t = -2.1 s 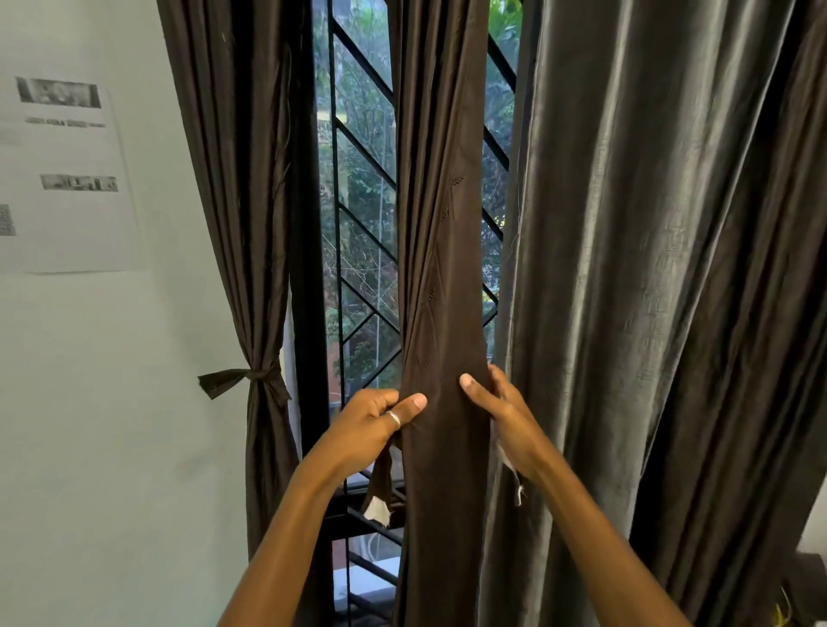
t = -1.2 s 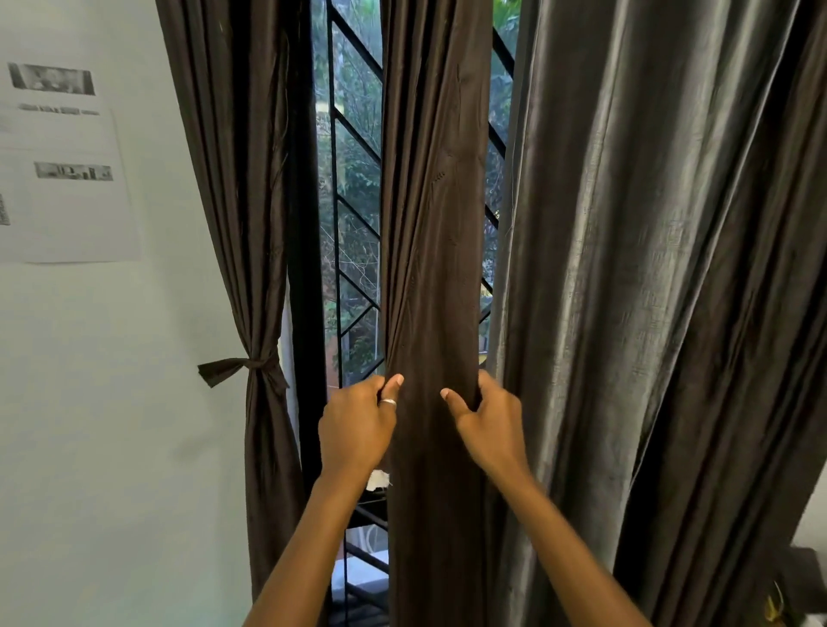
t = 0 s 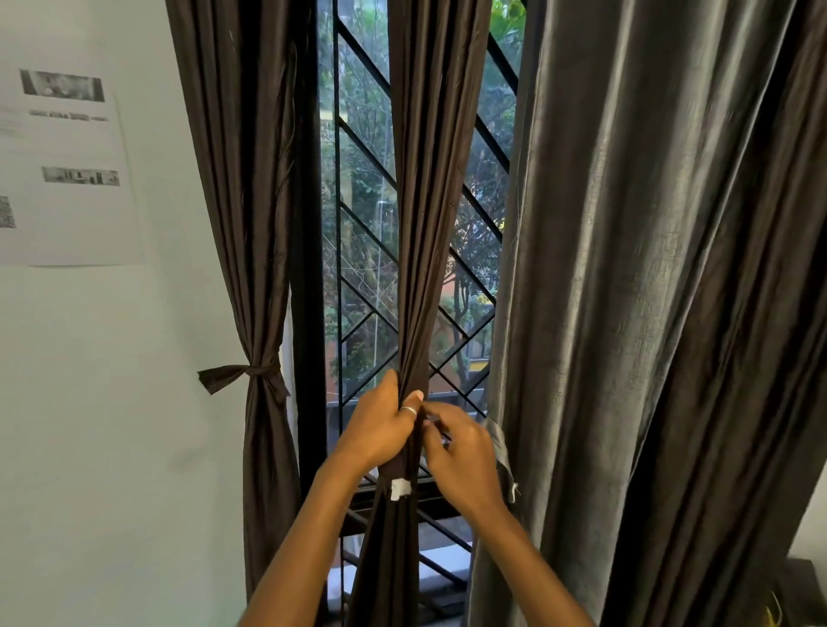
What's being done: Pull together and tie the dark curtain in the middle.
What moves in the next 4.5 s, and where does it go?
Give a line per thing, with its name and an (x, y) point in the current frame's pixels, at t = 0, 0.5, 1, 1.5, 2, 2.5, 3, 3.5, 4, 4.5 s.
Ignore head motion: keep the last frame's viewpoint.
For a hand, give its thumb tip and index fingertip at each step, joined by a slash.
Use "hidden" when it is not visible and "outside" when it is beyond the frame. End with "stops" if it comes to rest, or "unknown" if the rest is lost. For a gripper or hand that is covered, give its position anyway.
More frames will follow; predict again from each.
dark brown curtain: (420, 310) (418, 302) (414, 304) (405, 310) (400, 306) (400, 310) (394, 308) (398, 310) (400, 304) (425, 297)
dark brown tieback strap: (399, 473) (365, 481) (377, 478) (429, 425) (409, 420) (411, 422) (412, 420) (407, 425) (389, 408) (403, 378)
left hand: (421, 389)/(417, 388) (420, 399)/(424, 372) (403, 389)/(380, 361) (377, 391)/(402, 387) (377, 397)/(403, 389) (394, 383)/(394, 409) (410, 375)/(383, 396) (392, 419)/(400, 397) (376, 415)/(392, 374) (406, 399)/(409, 380)
right hand: (429, 422)/(416, 402) (426, 398)/(420, 376) (444, 387)/(442, 393) (439, 411)/(415, 399) (397, 442)/(403, 391) (404, 430)/(401, 385) (399, 436)/(398, 396) (404, 436)/(394, 392) (401, 402)/(397, 399) (407, 376)/(431, 357)

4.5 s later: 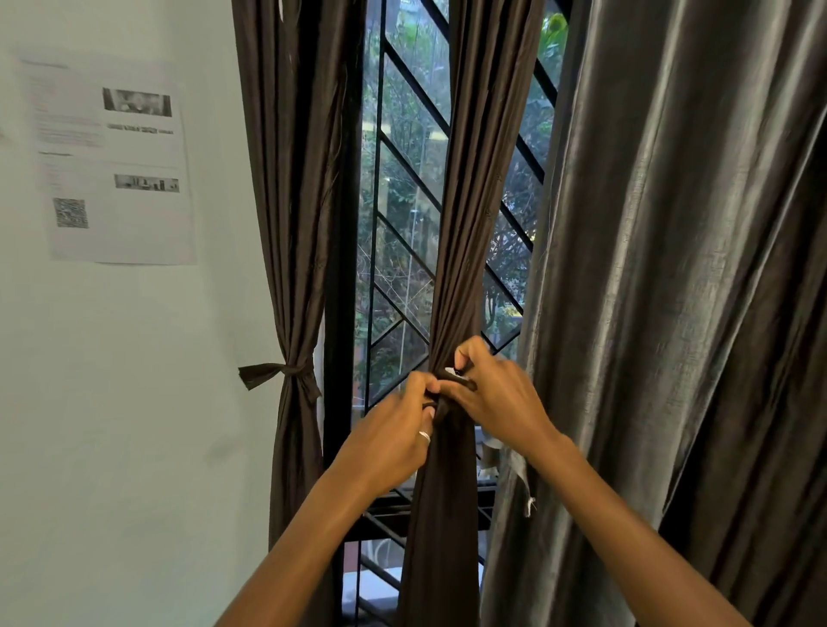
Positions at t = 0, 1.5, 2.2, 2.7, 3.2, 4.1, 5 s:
dark brown curtain: (457, 308) (440, 312) (445, 313) (446, 316) (432, 314) (433, 314) (457, 344)
dark brown tieback strap: (446, 385) (437, 404) (444, 406) (443, 413) (436, 402) (434, 405) (449, 377)
left hand: (434, 407)/(439, 389) (423, 394)/(431, 367) (422, 393)/(431, 368) (425, 397)/(433, 367) (408, 396)/(416, 375) (387, 419)/(402, 393) (469, 437)/(471, 416)
right hand: (436, 384)/(460, 367) (453, 412)/(450, 407) (458, 426)/(457, 383) (464, 418)/(473, 446) (469, 400)/(474, 419) (485, 398)/(483, 403) (496, 435)/(494, 419)

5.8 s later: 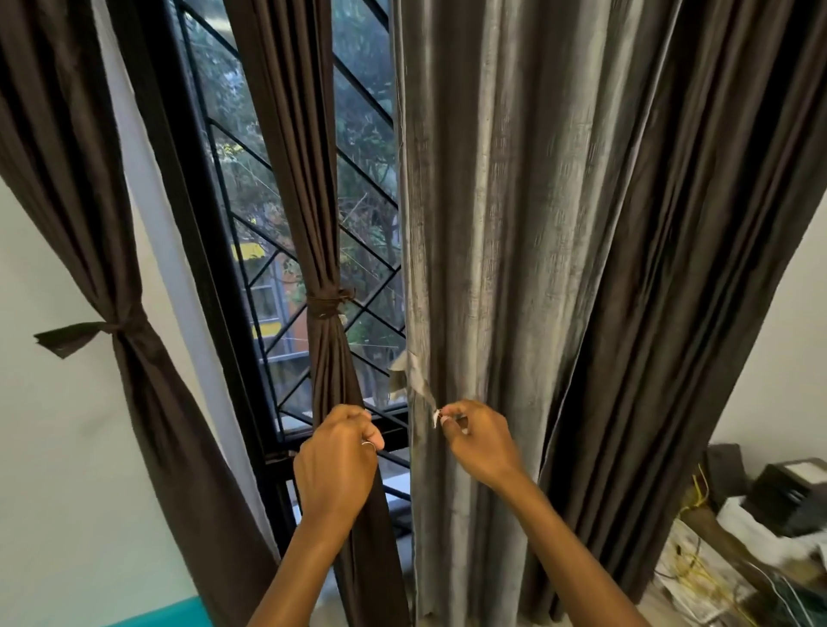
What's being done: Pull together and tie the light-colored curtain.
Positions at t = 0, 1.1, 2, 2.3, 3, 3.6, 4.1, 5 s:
light grey curtain: (501, 278) (487, 278) (517, 304) (497, 291) (494, 291) (525, 292) (528, 284) (506, 283)
light grey tieback strap: (415, 378) hidden (472, 464) stops
left hand: (360, 446)/(380, 451) (404, 374)/(404, 372) (430, 393)/(428, 425) (403, 391)/(398, 422) (402, 383)/(402, 412) (458, 379)/(455, 379) (455, 369)/(456, 396) (420, 371)/(421, 401)
right hand: (450, 419)/(444, 422) (406, 385)/(407, 392) (519, 362)/(528, 354) (523, 356)/(528, 363) (494, 380)/(502, 392) (462, 391)/(457, 392) (467, 396)/(458, 388) (578, 358)/(599, 374)

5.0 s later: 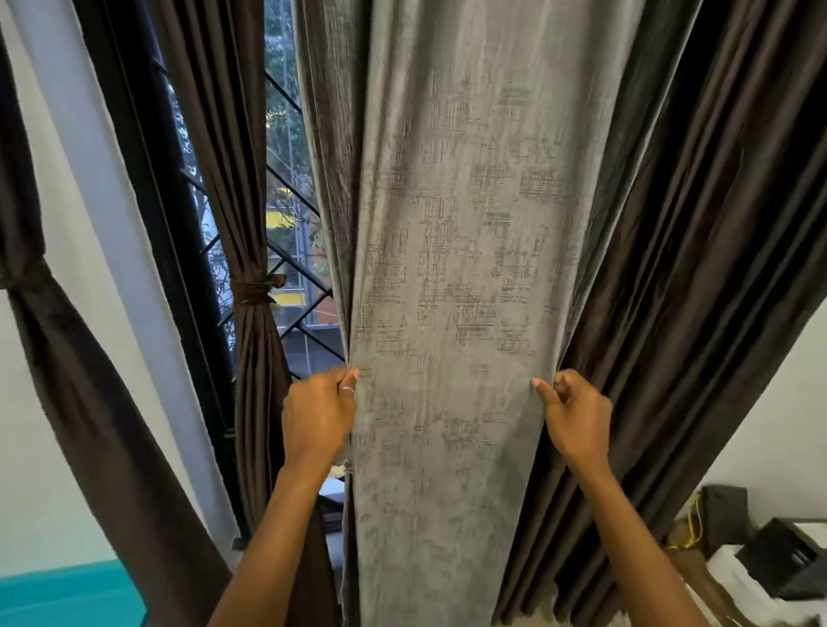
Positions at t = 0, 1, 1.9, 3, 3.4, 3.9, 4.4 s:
light grey curtain: (459, 284) (508, 295) (511, 272) (530, 302) (534, 315) (540, 302) (522, 296)
left hand: (350, 371)/(340, 406) (446, 386)/(423, 420) (433, 381)/(424, 410) (457, 385)/(449, 410) (464, 390)/(462, 413) (470, 385)/(451, 402) (452, 384)/(446, 384)
right hand: (538, 380)/(556, 403) (426, 416)/(420, 422) (526, 355)/(548, 339) (485, 391)/(502, 419) (471, 403)/(476, 419) (463, 408)/(456, 404) (444, 413)/(440, 400)

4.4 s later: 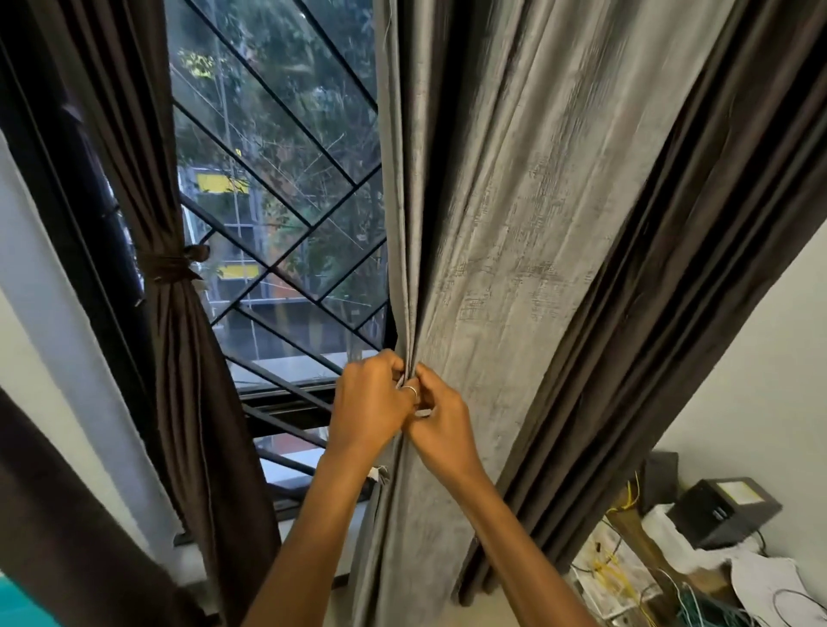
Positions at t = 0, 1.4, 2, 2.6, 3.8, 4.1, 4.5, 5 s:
light grey curtain: (488, 278) (486, 269) (464, 258) (465, 254) (480, 252) (474, 252) (472, 255) (462, 261)
left hand: (410, 376)/(404, 375) (409, 384)/(401, 406) (439, 387)/(434, 399) (471, 368)/(442, 396) (471, 416)/(469, 395) (459, 392)/(456, 384) (446, 375)/(424, 406) (446, 377)/(433, 398)
right hand: (402, 408)/(396, 395) (551, 356)/(562, 371) (457, 403)/(446, 395) (447, 413)/(437, 400) (504, 411)/(458, 377) (485, 391)/(477, 374) (490, 378)/(491, 386) (483, 392)/(477, 383)

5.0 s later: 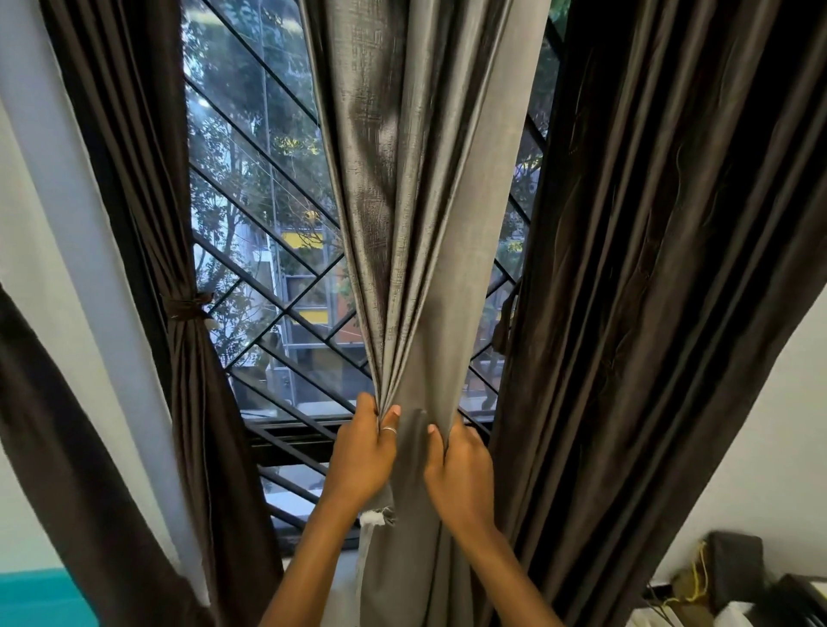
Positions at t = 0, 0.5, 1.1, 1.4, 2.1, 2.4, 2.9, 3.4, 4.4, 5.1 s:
light grey curtain: (417, 304) (411, 301) (406, 298) (404, 304) (395, 300) (392, 298) (387, 296) (383, 295) (373, 296) (364, 281)
light grey tieback strap: (379, 503) (379, 503) (379, 503) (379, 503) (404, 454) (409, 441) (399, 450) (401, 457) (400, 489) (363, 430)
left hand: (396, 407)/(382, 426) (404, 405)/(398, 418) (396, 411)/(409, 398) (422, 445)/(407, 407) (376, 423)/(369, 421) (377, 422)/(373, 420) (375, 415)/(365, 423) (385, 410)/(385, 435) (399, 416)/(402, 407) (352, 436)/(370, 419)
right hand: (434, 425)/(437, 417) (417, 429)/(408, 404) (402, 436)/(394, 400) (396, 422)/(398, 405) (427, 406)/(430, 397) (420, 415)/(416, 408) (409, 468)/(409, 417) (395, 470)/(401, 421) (370, 482)/(387, 433) (391, 421)/(378, 417)

